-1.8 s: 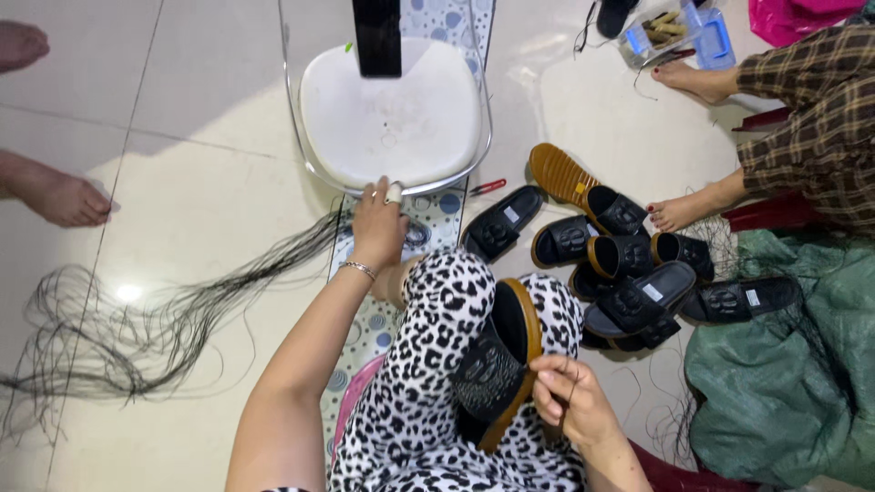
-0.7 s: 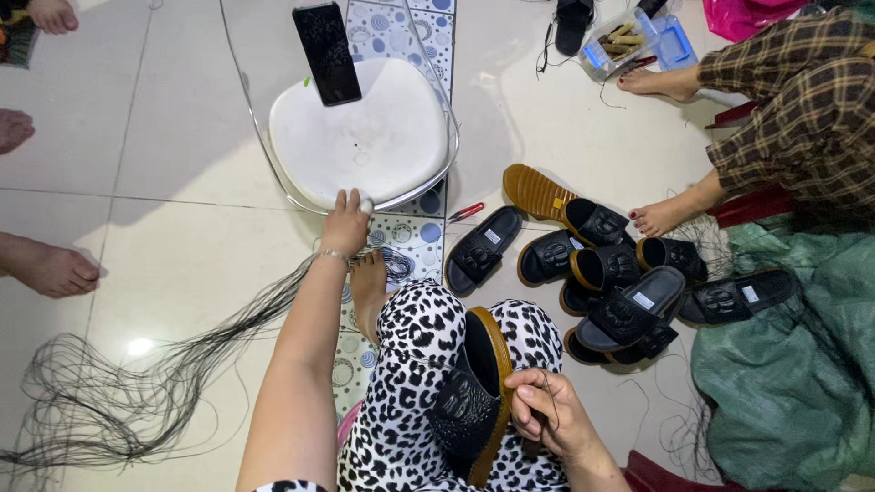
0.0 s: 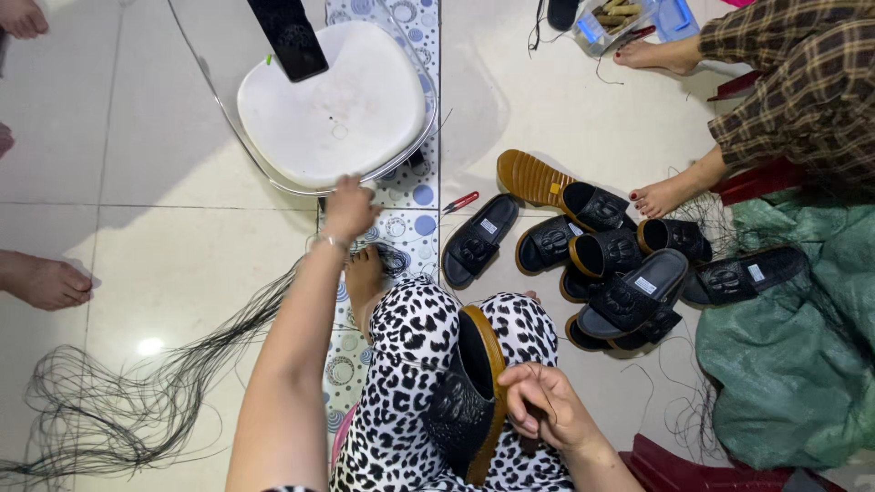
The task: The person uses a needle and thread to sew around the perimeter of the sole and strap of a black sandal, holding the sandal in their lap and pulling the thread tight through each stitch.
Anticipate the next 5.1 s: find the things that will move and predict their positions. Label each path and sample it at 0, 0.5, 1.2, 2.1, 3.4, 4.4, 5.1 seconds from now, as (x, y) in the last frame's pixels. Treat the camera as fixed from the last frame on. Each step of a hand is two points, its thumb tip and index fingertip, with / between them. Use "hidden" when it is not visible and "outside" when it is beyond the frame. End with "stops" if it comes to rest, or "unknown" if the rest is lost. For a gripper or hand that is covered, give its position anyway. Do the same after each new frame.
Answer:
white wheeled stool with chrome frame: (332, 107) (348, 187) stops
black sandal with tan sole: (468, 394) (475, 425) (464, 409) (473, 406) (465, 392) (465, 392) (474, 403)
sewing awl with wooden handle: (539, 415) (587, 436) (575, 459) (535, 447) (574, 423) (539, 392) (515, 388)
strand of black sewing thread: hidden (495, 354) (426, 348) (459, 384) (386, 332) (448, 361) (478, 377)
left hand: (383, 211)/(378, 205) (502, 388)/(475, 387) (422, 318)/(403, 326) (473, 400)/(470, 364) (271, 251)/(303, 256) (406, 313)/(408, 290) (487, 388)/(470, 363)
right hand: (524, 384)/(502, 383) (599, 410)/(563, 398) (576, 419)/(559, 414) (534, 429)/(506, 410) (549, 413)/(530, 428) (540, 411)/(509, 391) (507, 397)/(504, 371)

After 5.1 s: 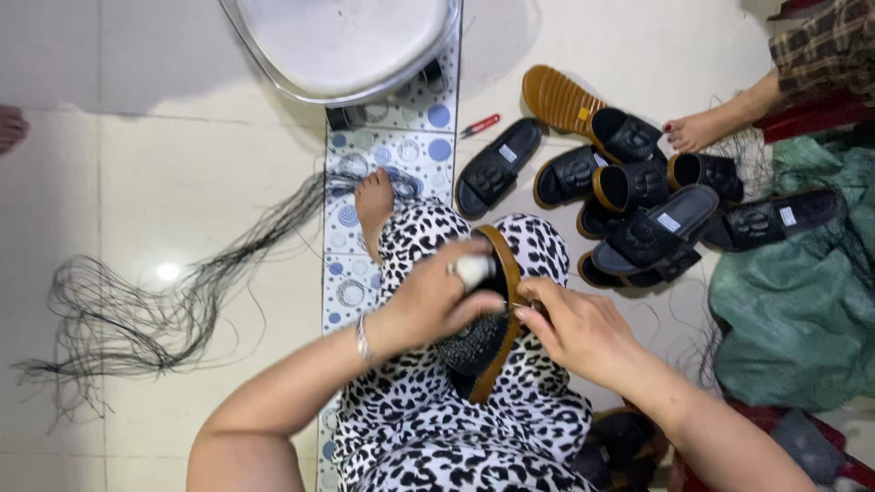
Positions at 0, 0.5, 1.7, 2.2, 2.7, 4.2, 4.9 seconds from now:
sewing awl with wooden handle: (530, 306) (530, 306) (526, 345) (679, 289) (548, 339) (531, 300) (527, 299)
strand of black sewing thread: (492, 294) (504, 312) (484, 308) (530, 294) (436, 219) (495, 291) (492, 288)
left hand: (502, 304)/(485, 280) (506, 330)/(505, 331) (483, 309)/(492, 284) (448, 298)/(451, 294) (368, 167)/(389, 155) (506, 287)/(497, 264) (490, 297)/(492, 294)
right hand: (521, 315)/(520, 289) (525, 313)/(524, 293) (502, 338)/(493, 313) (685, 282)/(684, 278) (527, 337)/(521, 324) (539, 309)/(527, 291) (524, 307)/(525, 293)

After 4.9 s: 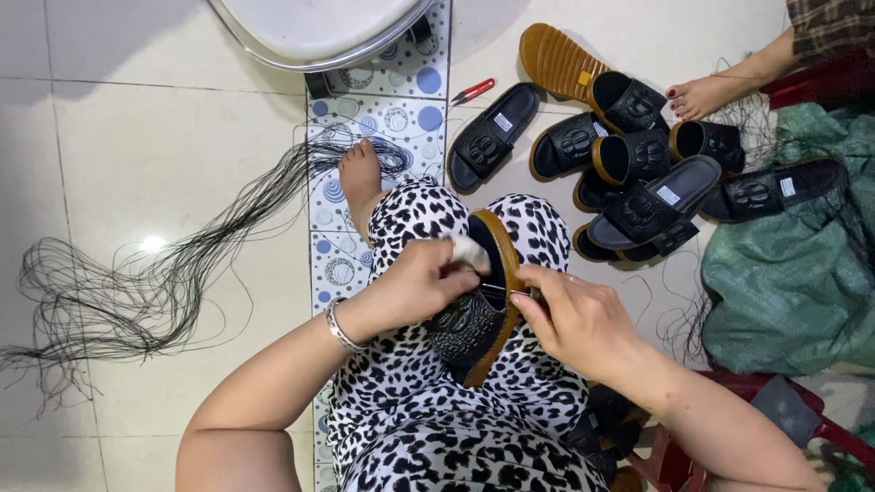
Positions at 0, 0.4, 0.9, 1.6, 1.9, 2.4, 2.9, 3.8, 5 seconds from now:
sewing awl with wooden handle: (522, 291) (622, 300) (532, 322) (547, 313) (569, 276) (584, 282) (562, 289) (524, 285) (524, 285)
strand of black sewing thread: (485, 282) (539, 293) (496, 302) (371, 193) (416, 231) (379, 263) (485, 283) (483, 295) (499, 284)
left hand: (484, 291)/(485, 287) (472, 274)/(460, 267) (499, 305)/(497, 258) (322, 147)/(368, 135) (318, 126)/(349, 156) (254, 207)/(247, 221) (499, 275)/(502, 248) (479, 333)/(482, 328) (488, 297)/(490, 293)
right hand: (519, 300)/(520, 284) (605, 311)/(586, 275) (514, 321)/(496, 302) (527, 316)/(517, 299) (560, 259)/(548, 284) (570, 301)/(548, 263) (571, 312)/(528, 281) (525, 294)/(522, 278) (521, 295)/(517, 275)

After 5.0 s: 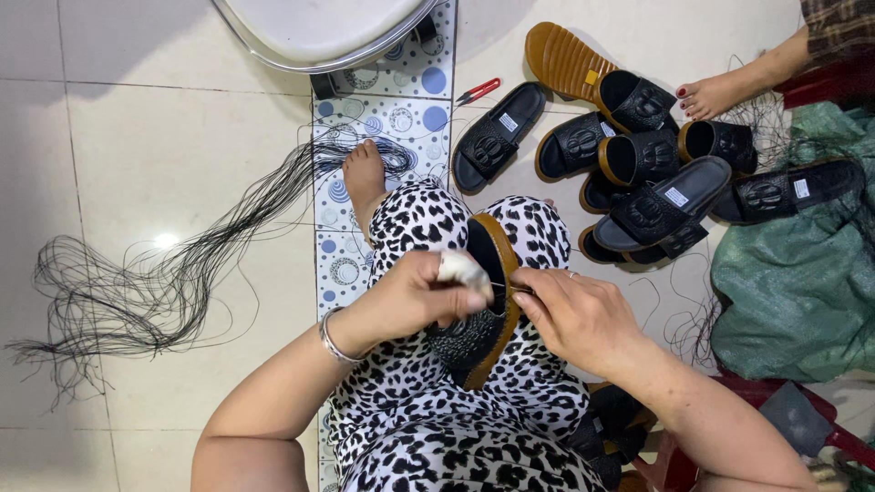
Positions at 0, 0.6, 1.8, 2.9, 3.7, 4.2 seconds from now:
sewing awl with wooden handle: (522, 288) (618, 296) (552, 306) (556, 283) (518, 285) (517, 280)
strand of black sewing thread: (495, 287) (538, 294) (491, 258) (429, 269) (487, 280) (497, 283)
left hand: (484, 300)/(486, 297) (494, 286)/(496, 248) (407, 221)/(444, 219) (356, 225)/(349, 217) (500, 297)/(473, 282) (508, 314)/(477, 307)
right hand: (519, 298)/(516, 278) (597, 306)/(581, 272) (536, 302)/(528, 271) (555, 300)/(529, 287) (517, 289)/(521, 277) (520, 286)/(523, 285)

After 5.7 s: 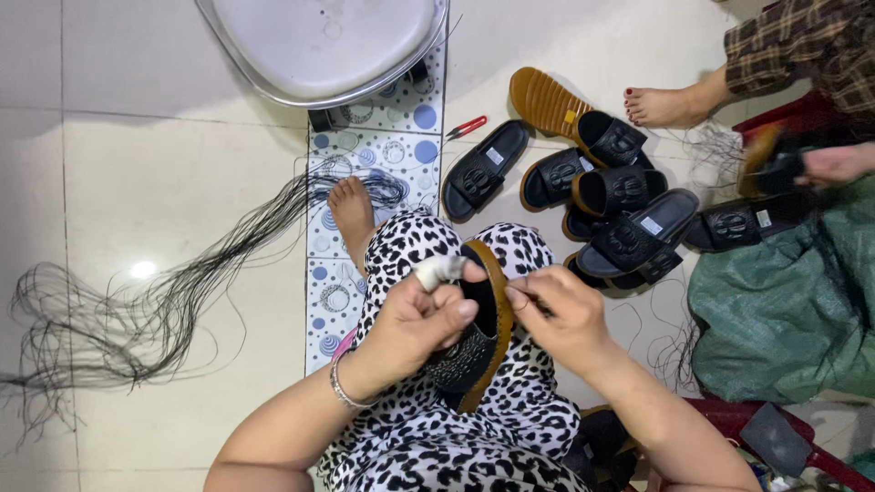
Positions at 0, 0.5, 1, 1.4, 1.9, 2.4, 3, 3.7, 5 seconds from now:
sewing awl with wooden handle: (536, 302) (679, 253) (547, 311) (564, 288) (546, 296) (544, 291) (512, 291) (508, 291) (533, 330)
strand of black sewing thread: (492, 283) (526, 278) (421, 214) (483, 261) (401, 289) (482, 293) (444, 285) (482, 291) (490, 306)
left hand: (473, 307)/(479, 272) (427, 298)/(424, 294) (350, 163)/(372, 173) (446, 247)/(445, 224) (282, 246)/(262, 241) (506, 325)/(491, 243) (490, 333)/(476, 336) (473, 306)/(475, 300) (483, 315)/(488, 283)
right hand: (508, 302)/(507, 300) (668, 235)/(662, 232) (525, 318)/(513, 313) (560, 256)/(553, 287) (546, 319)/(518, 291) (555, 316)/(519, 292) (517, 300)/(506, 276) (512, 301)/(505, 278) (509, 326)/(493, 312)

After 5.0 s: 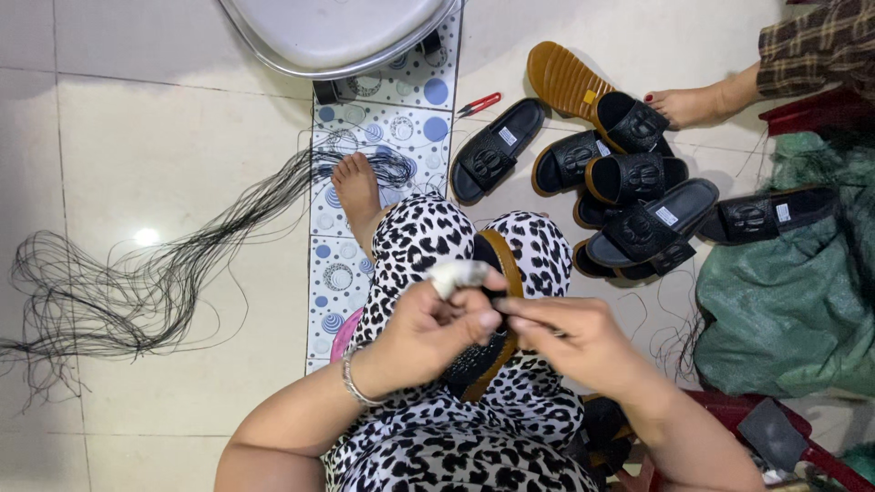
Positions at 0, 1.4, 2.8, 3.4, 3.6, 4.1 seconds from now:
black sandal with tan sole: (484, 317) (484, 317) (557, 300) (484, 261) (489, 256) (490, 250)
sewing awl with wooden handle: (544, 327) (598, 301) (551, 393) (561, 371) (544, 376) (533, 369)
strand of black sewing thread: (500, 301) (518, 281) hidden hidden hidden hidden
left hand: (494, 312)/(501, 278) (482, 264)/(472, 260) (484, 384)/(462, 338) (488, 363)/(474, 345) stops
right hand: (520, 321)/(503, 305) (558, 286)/(548, 282) (516, 383)/(566, 318) (555, 367)/(548, 327) (530, 382)/(511, 360) (535, 384)/(509, 369)

